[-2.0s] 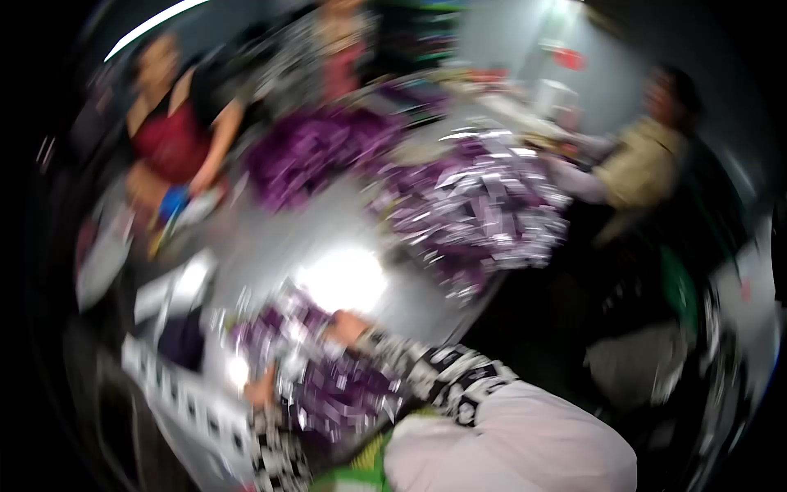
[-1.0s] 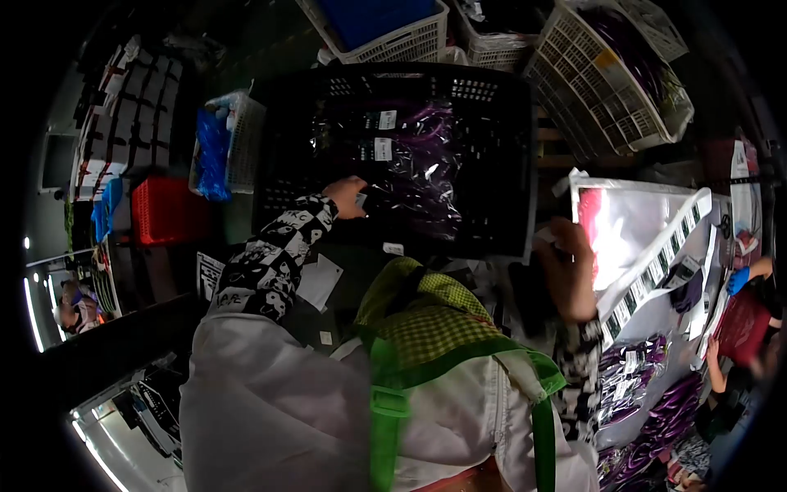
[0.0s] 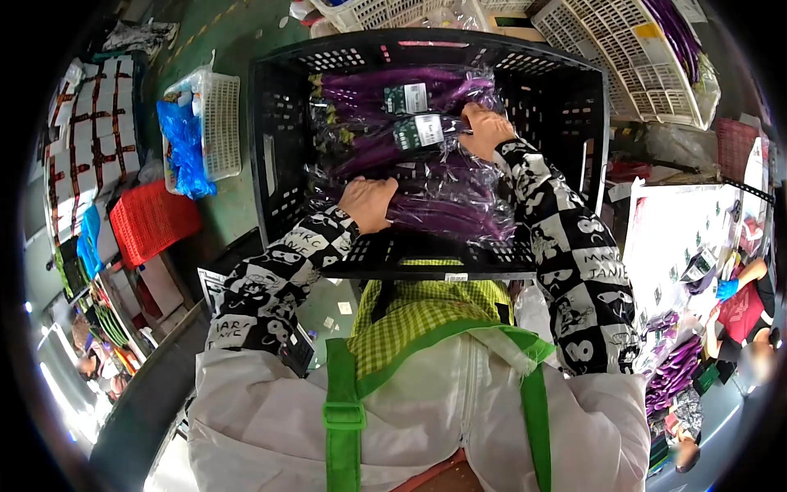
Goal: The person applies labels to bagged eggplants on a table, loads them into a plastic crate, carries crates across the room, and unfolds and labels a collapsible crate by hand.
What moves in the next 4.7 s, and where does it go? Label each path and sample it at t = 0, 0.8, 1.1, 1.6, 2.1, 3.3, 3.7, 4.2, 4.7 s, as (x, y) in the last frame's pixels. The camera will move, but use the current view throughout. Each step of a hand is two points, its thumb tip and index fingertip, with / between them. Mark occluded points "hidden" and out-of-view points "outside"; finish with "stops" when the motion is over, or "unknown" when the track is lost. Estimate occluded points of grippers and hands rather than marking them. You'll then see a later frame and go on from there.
bunch of bagged eggplants: (658, 338) (658, 338) (658, 338) (658, 338) (658, 338) (658, 338) (658, 338) (658, 338) (625, 369)
bag of eggplants: (424, 212) (418, 229) (411, 211) (404, 207) (398, 203) (388, 189) (385, 170) (449, 261) hidden
bag of eggplants: (412, 135) (412, 147) (407, 145) (398, 157) (403, 159) (392, 159) (392, 159) (392, 159) hidden
bag of eggplants: (406, 96) (406, 96) (406, 96) (406, 96) (406, 96) (406, 96) (391, 110) (415, 112) hidden
left hand: (386, 221)/(385, 196) (372, 247)/(376, 226) (419, 219)/(397, 185) (384, 174)/(381, 168) (388, 147)/(378, 148) (387, 180)/(388, 178) (380, 174)/(381, 156) (383, 109)/(388, 80) (602, 304)/(613, 293)
right hand: (463, 135)/(467, 113) (446, 207)/(443, 206) (450, 151)/(434, 110) (420, 223)/(409, 212) (409, 210)/(413, 187) (431, 95)/(423, 91) (412, 107)/(401, 106) (526, 224)/(528, 213) (622, 394)/(618, 399)

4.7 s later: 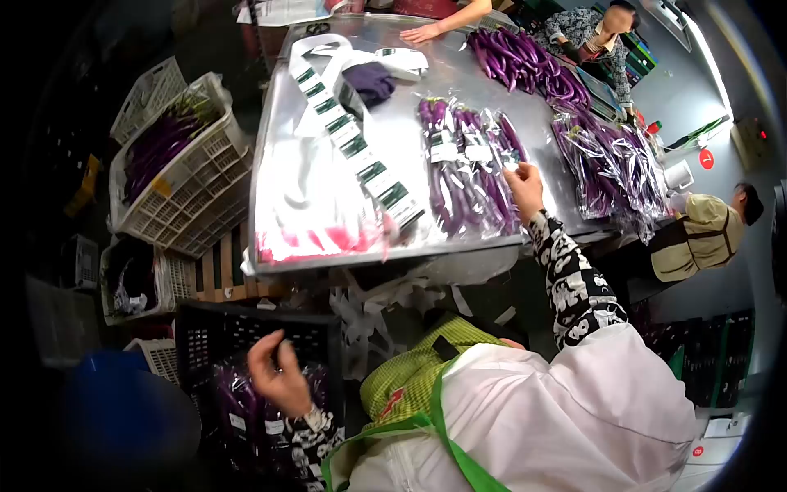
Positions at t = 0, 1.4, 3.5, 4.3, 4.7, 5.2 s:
strip of labels: (350, 141) (350, 141) (350, 141) (347, 121) (445, 117) (515, 145)
bunch of bagged eggplants: (473, 166) (497, 144) (268, 406) (268, 406) hidden hidden
left hand: (286, 346)/(274, 339) (482, 163)/(466, 164) (307, 404)/(313, 401) (396, 170)/(347, 179) (520, 155)/(514, 151) (533, 177)/(528, 149)
right hand: (500, 172)/(514, 167) (507, 149)/(500, 149) (497, 282)/(496, 278) (553, 241)/(551, 236) (558, 165)/(542, 157) (587, 174)/(582, 169)

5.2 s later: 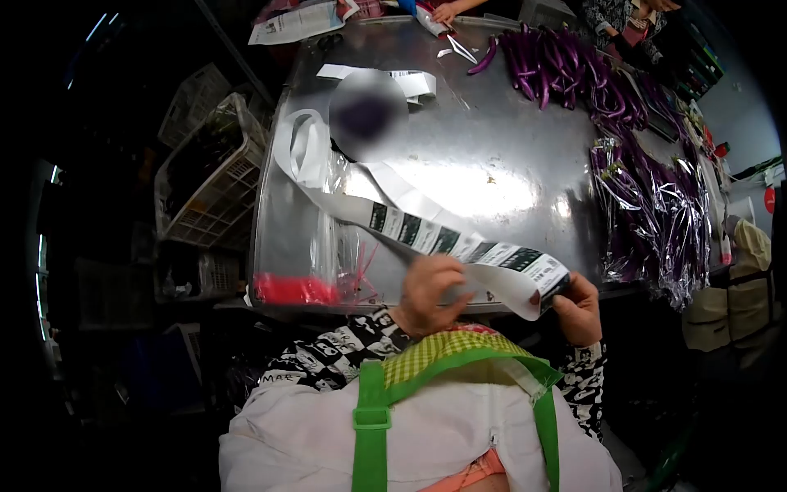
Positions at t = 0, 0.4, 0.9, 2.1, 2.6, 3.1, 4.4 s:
strip of labels: (467, 248) (478, 283) (520, 337) (379, 229) (621, 226) (682, 239) (585, 243)
white backing paper strip: hidden hidden hidden (429, 193) (616, 365) (667, 375) hidden
left hand: (472, 296)/(464, 268) (412, 220)/(388, 197) (426, 266)/(405, 215) (303, 323)/(301, 308) (503, 261)/(508, 250) (674, 212)/(682, 193) (562, 230)/(566, 233)
right hand: (554, 299)/(553, 288) (586, 366)/(572, 351) (712, 362)/(702, 353) (446, 27)/(438, 28) (621, 439)/(634, 439) (678, 321)/(691, 317) (587, 266)/(595, 249)

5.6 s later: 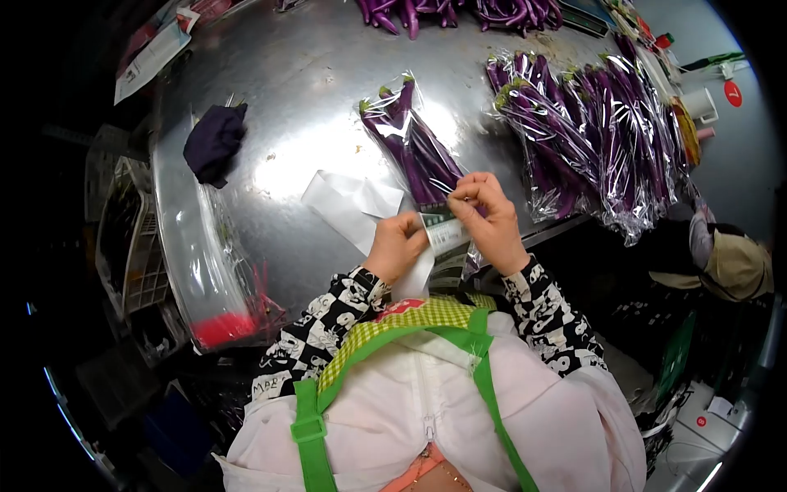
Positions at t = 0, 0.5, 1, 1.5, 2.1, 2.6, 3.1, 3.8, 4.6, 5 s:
strip of labels: (412, 252) (373, 278) (393, 376) (470, 241) (472, 272) (468, 273) (452, 247) (459, 242) (470, 247) (464, 254)
bag of eggplants: (418, 154) (426, 171) (343, 196) (353, 181) stops
bag of eggplants: hidden hidden hidden (573, 160) (553, 147) (495, 157) (443, 159) (446, 150) (445, 149) (446, 157)
green and white label: (445, 231) (418, 150) (329, 193) (341, 173) stops
green and white label: hidden hidden hidden hidden hidden hidden hidden (461, 237) (481, 152) (445, 152)
left hand: (434, 233)/(429, 231) (362, 280)/(355, 280) (340, 448)/(367, 432) (452, 182)/(447, 152) (444, 247)/(442, 241) (468, 267)/(467, 258) (451, 229)/(453, 228) (465, 222)/(461, 218) (446, 235)/(445, 228) (440, 246)/(437, 239)
right hand: (451, 207)/(452, 199) (414, 132)/(427, 122) (338, 173)/(359, 155) (552, 280)/(532, 321) (567, 169)/(590, 121) (493, 148)/(514, 135) (468, 160)/(481, 149) (472, 225)/(470, 212) (480, 130)/(476, 128) (451, 135)/(476, 124)

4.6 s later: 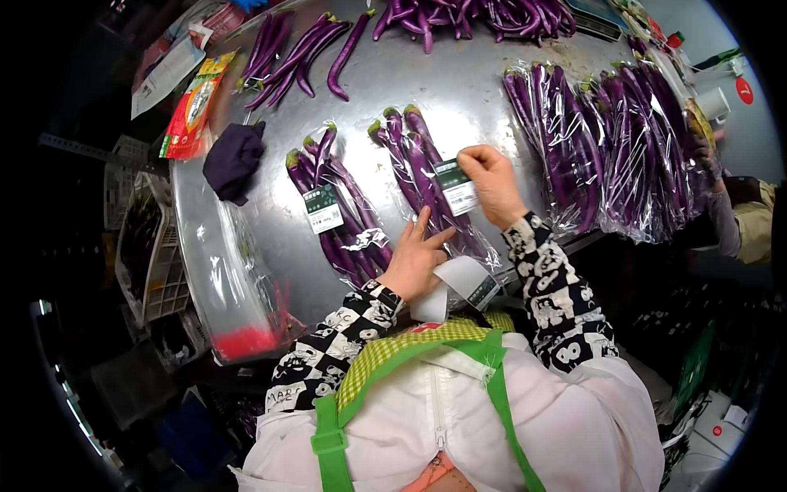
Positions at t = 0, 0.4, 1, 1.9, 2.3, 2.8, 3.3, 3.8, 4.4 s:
strip of labels: (465, 283) (459, 292) (457, 307) (461, 296) (465, 287) (471, 272) (474, 272) (461, 284) (467, 308)
bag of eggplants: (424, 184) (427, 192) (376, 207) stops
bag of eggplants: hidden hidden (552, 141) (543, 155) (484, 168) (459, 176) (459, 176) (459, 176) (435, 186)
green and white label: (456, 187) (426, 186) (375, 201) stops
green and white label: hidden hidden hidden hidden hidden (472, 275) (478, 272) (477, 257) (434, 183)
left hand: (439, 274)/(437, 265) (433, 286)/(429, 279) (467, 296)/(463, 292) (466, 277)/(464, 273) (469, 269)/(471, 264) (478, 257)/(474, 250) (477, 252)/(472, 249) (462, 255)/(460, 254) (458, 304)/(449, 301)
right hand: (460, 158)/(456, 156) (435, 164)/(461, 147) (491, 151)/(528, 120) (557, 133)/(573, 137) (507, 152)/(509, 159) (483, 258)/(478, 243) (487, 250)/(484, 240) (483, 237)/(485, 231) (440, 169)/(450, 145)

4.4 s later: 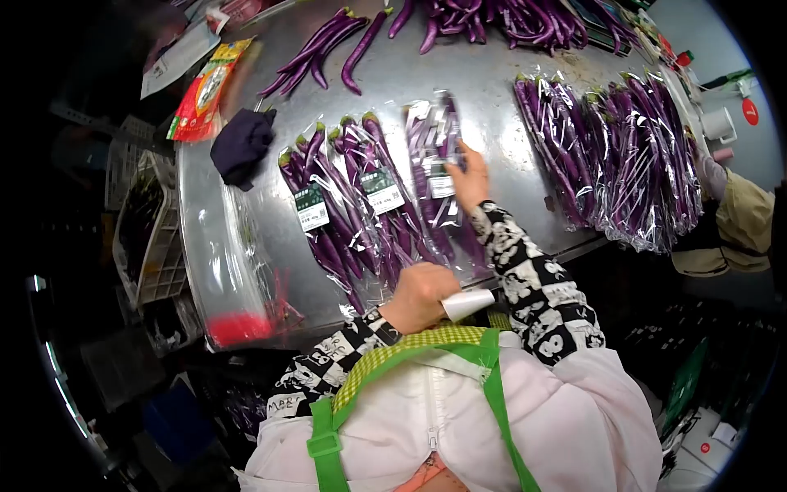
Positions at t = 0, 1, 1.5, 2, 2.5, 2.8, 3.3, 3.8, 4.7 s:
strip of labels: (467, 304) (474, 283) (473, 273) (476, 276) (478, 281) (467, 280) (459, 291) (483, 278) (494, 295)
bag of eggplants: (443, 182) (362, 208) stops
bag of eggplants: (547, 148) (533, 156) (479, 182) (485, 178) (485, 178) (467, 177) (429, 186) (413, 187) (413, 187)
bag of eggplants: hidden hidden hidden hidden hidden hidden (573, 153) (573, 153) (550, 171)
green and white label: (441, 178) (361, 205) stops
green and white label: hidden hidden hidden (486, 276) (521, 194) (466, 164) (427, 176) (412, 181) (412, 181)
left hand: (459, 300)/(450, 296) (481, 260)/(475, 261) (473, 251)/(477, 246) (483, 257)/(481, 253) (456, 285)/(445, 279) (453, 276)/(455, 273) (474, 288)/(469, 275) (497, 265)/(498, 253) (500, 287)/(505, 277)
right hand: (448, 165)/(460, 142) (523, 174)/(545, 169) (508, 217)/(508, 206) (496, 262)/(491, 248) (519, 175)/(515, 171) (468, 149)/(471, 146) (445, 170)/(455, 159) (605, 147)/(649, 134) (580, 160)/(588, 164)

